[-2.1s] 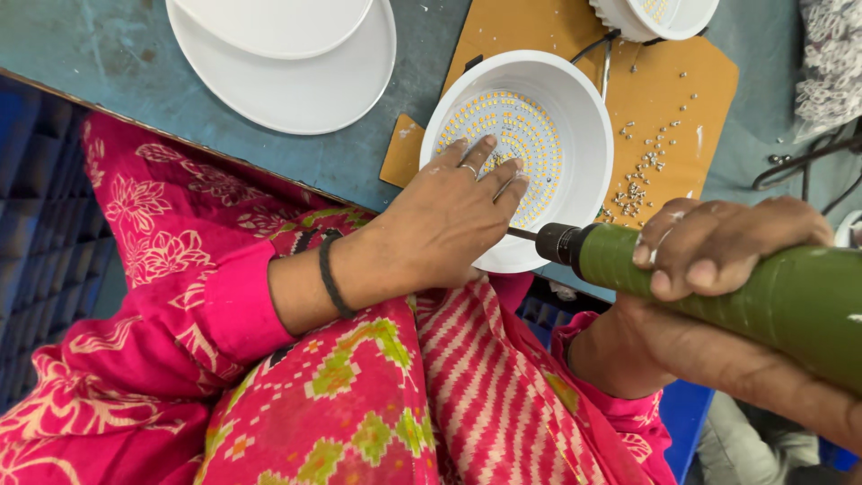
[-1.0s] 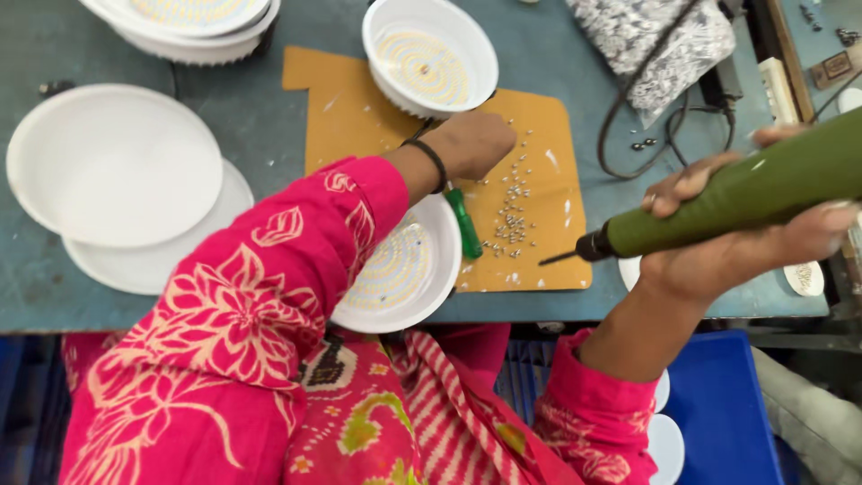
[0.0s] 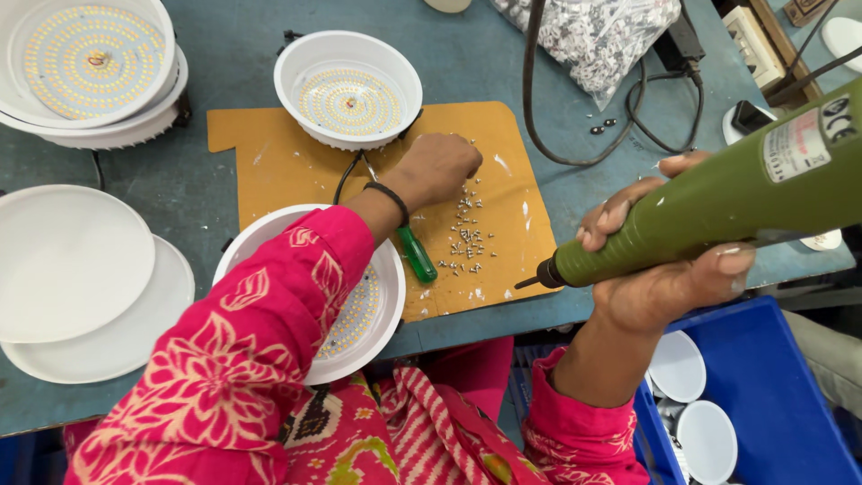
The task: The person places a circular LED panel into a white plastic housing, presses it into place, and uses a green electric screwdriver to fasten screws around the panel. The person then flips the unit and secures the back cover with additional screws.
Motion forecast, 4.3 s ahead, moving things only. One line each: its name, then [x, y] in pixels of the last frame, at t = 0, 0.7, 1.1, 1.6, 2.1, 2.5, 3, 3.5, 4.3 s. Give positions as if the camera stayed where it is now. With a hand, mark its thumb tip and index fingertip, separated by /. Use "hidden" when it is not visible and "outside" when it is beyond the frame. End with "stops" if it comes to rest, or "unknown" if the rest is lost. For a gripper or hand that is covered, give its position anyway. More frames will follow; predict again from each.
green electric screwdriver: [700, 213] [689, 237] [685, 230] [609, 215] [496, 165] [483, 160] [402, 92] [379, 80] [397, 96]
white round housing with LED panel: [323, 296] [323, 296] [323, 296] [323, 296] [323, 296] [323, 296] [337, 280] [336, 282] [330, 284]
left hand: [467, 171]/[469, 174] [458, 221]/[457, 221] [467, 209]/[466, 213] [393, 160]/[349, 146] [342, 248]/[326, 234] [358, 259]/[337, 244] [357, 273]/[342, 233] [352, 272]/[345, 225] [351, 277]/[343, 232]
right hand: [751, 271]/[667, 178] [772, 296]/[677, 196] [780, 293]/[680, 193] [783, 233]/[645, 175] [655, 152]/[523, 118] [643, 150]/[512, 126] [482, 86]/[401, 35] [439, 64]/[373, 21] [479, 80]/[391, 33]

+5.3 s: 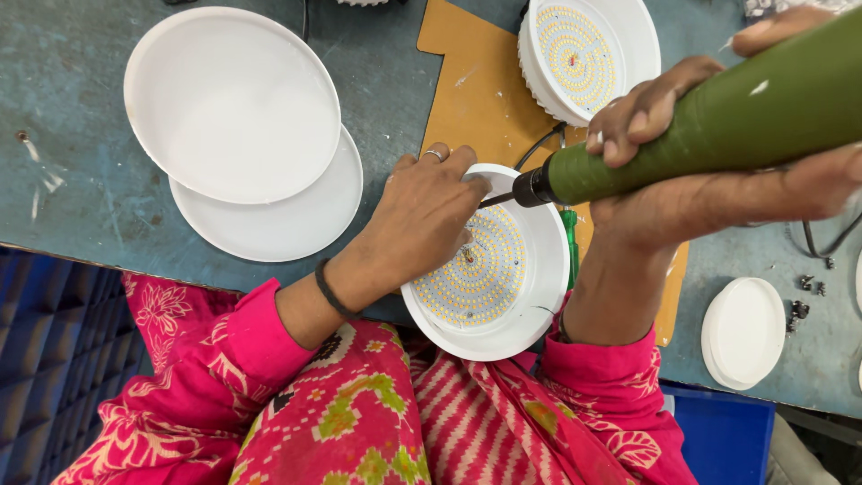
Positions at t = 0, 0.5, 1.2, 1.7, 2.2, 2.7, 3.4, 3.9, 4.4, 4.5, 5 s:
green electric screwdriver: [700, 132] [692, 185] [653, 236] [661, 241] [674, 316] [696, 359] [696, 399] [848, 431] outside [856, 437] [813, 387]
white round housing with LED panel: [485, 261] [486, 254] [495, 245] [492, 250] [493, 246] [495, 242] [496, 246] [481, 254] stops
left hand: [459, 232]/[477, 191] [464, 186]/[467, 129] [445, 212]/[440, 152] [435, 235]/[441, 173] [429, 235]/[425, 168] [433, 231]/[430, 164] [431, 239]/[423, 179] [609, 237]/[609, 237] [567, 241]/[572, 245] [569, 243]/[569, 240] [578, 248]/[561, 234]
right hand: outside/[718, 68] outside/[746, 159] outside/[782, 138] [850, 362]/[680, 176] [857, 439]/[729, 304] [827, 425]/[753, 375] outside/[745, 396] outside outside outside outside

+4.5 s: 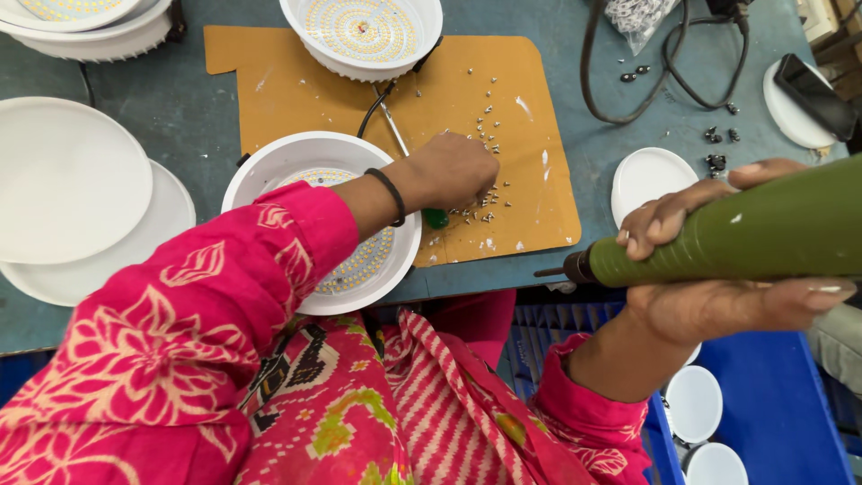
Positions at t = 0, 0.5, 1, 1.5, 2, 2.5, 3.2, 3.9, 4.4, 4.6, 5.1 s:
green electric screwdriver: [727, 242] [636, 215] [534, 179] [519, 144] [504, 110] [510, 132] [600, 72] hidden hidden hidden outside
white round housing with LED panel: [325, 222] [325, 222] [325, 222] [342, 218] [353, 221] [355, 231] [338, 218] [351, 219] [115, 276] outside outside
white round diffuser cover: [57, 179] [57, 179] [57, 179] [57, 179] [57, 179] [57, 179] [57, 179] [57, 179] [57, 179] [57, 179] [46, 201]
left hand: [469, 194]/[469, 192] [438, 187]/[421, 182] [399, 244]/[385, 228] [400, 251]/[403, 212] [397, 263]/[401, 200] [393, 272]/[384, 202] [242, 179]/[256, 165] [286, 186]/[273, 142] outside/[16, 212] outside outside
right hand: [830, 317]/[728, 202] [842, 270]/[702, 176] [735, 226]/[607, 166] [676, 162]/[545, 82] [641, 132]/[516, 60] [688, 166]/[547, 73] [678, 19]/outside [458, 152]/[461, 132] [376, 127]/[371, 110] [247, 179]/[223, 163] [178, 216]/[152, 203]

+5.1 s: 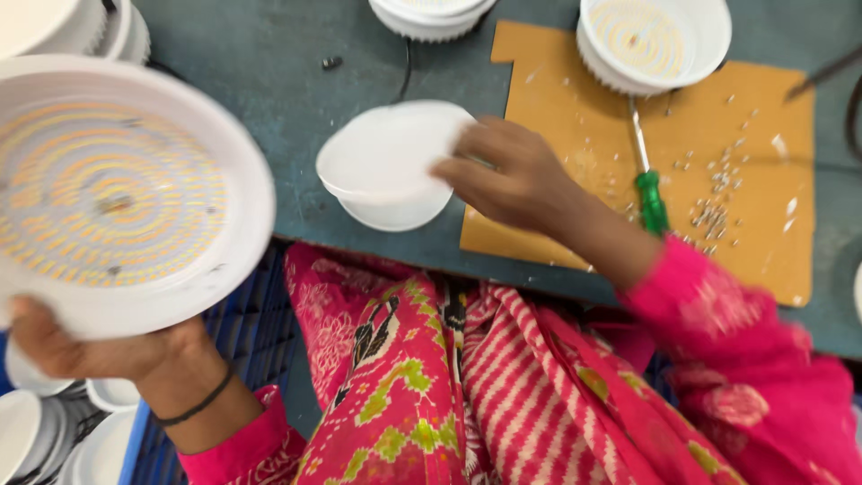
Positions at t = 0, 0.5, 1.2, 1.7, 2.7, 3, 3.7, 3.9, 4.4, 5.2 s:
white round housing with LED panel: [114, 197] [542, 170] [541, 157] [525, 154] [522, 142] [519, 142] [516, 127] [517, 127] [533, 142] [554, 182]
white round diffuser cover: [397, 151] [534, 217] [539, 183] [523, 166] [521, 143] [518, 142] [515, 132] [516, 131] [533, 146] hidden
left hand: [33, 303]/[24, 215] [566, 166]/[552, 130] [536, 165]/[499, 90] [519, 132]/[491, 86] [505, 81]/[493, 78] [499, 87]/[489, 84] [501, 55]/[485, 71] [494, 46]/[487, 79] [522, 100]/[507, 63] [554, 129]/[561, 104]
right hand: [451, 181]/[445, 168] [587, 225]/[589, 196] [553, 163]/[607, 152] [536, 151]/[567, 110] [476, 177]/[525, 96] [470, 178]/[520, 100] [496, 193]/[486, 110] [497, 195]/[476, 124] [521, 183]/[516, 146] [514, 96]/[512, 44]

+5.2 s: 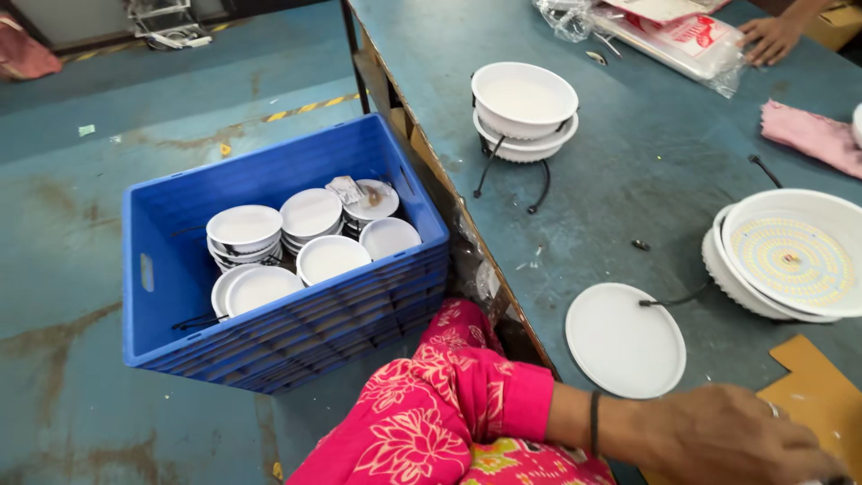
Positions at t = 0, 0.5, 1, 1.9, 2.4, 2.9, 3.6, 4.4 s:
left hand: [790, 471]/[819, 460] outside outside outside/[828, 462] outside outside outside outside
right hand: [778, 409]/[816, 376] outside outside outside outside outside outside outside

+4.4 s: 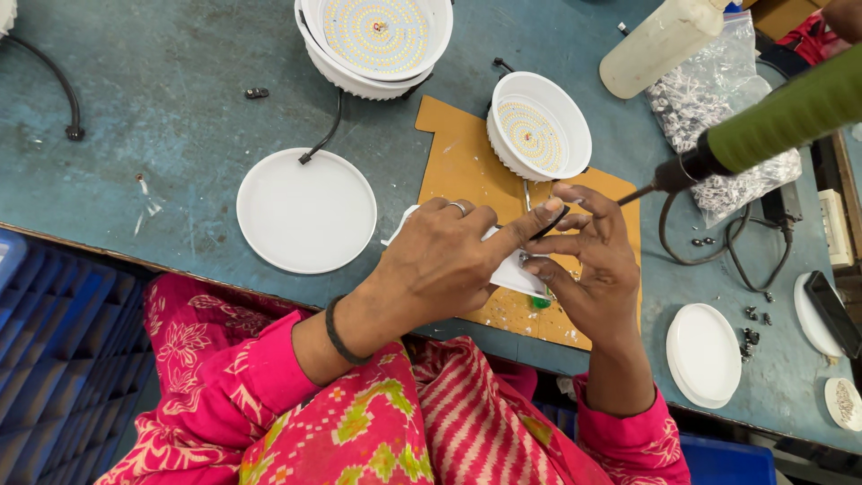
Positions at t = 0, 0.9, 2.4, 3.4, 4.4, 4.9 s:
green electric screwdriver: [774, 121] [774, 121] [817, 216] [773, 250] [777, 219] [790, 262]
left hand: [492, 264]/[551, 196] [481, 258]/[539, 180] [487, 256]/[527, 179] [477, 262]/[539, 193] [488, 254]/[548, 189] [497, 257]/[545, 185]
right hand: [526, 267]/[533, 245] [523, 251]/[529, 238] outside [849, 310]/[786, 230] [825, 286]/[763, 214] [820, 295]/[754, 225]

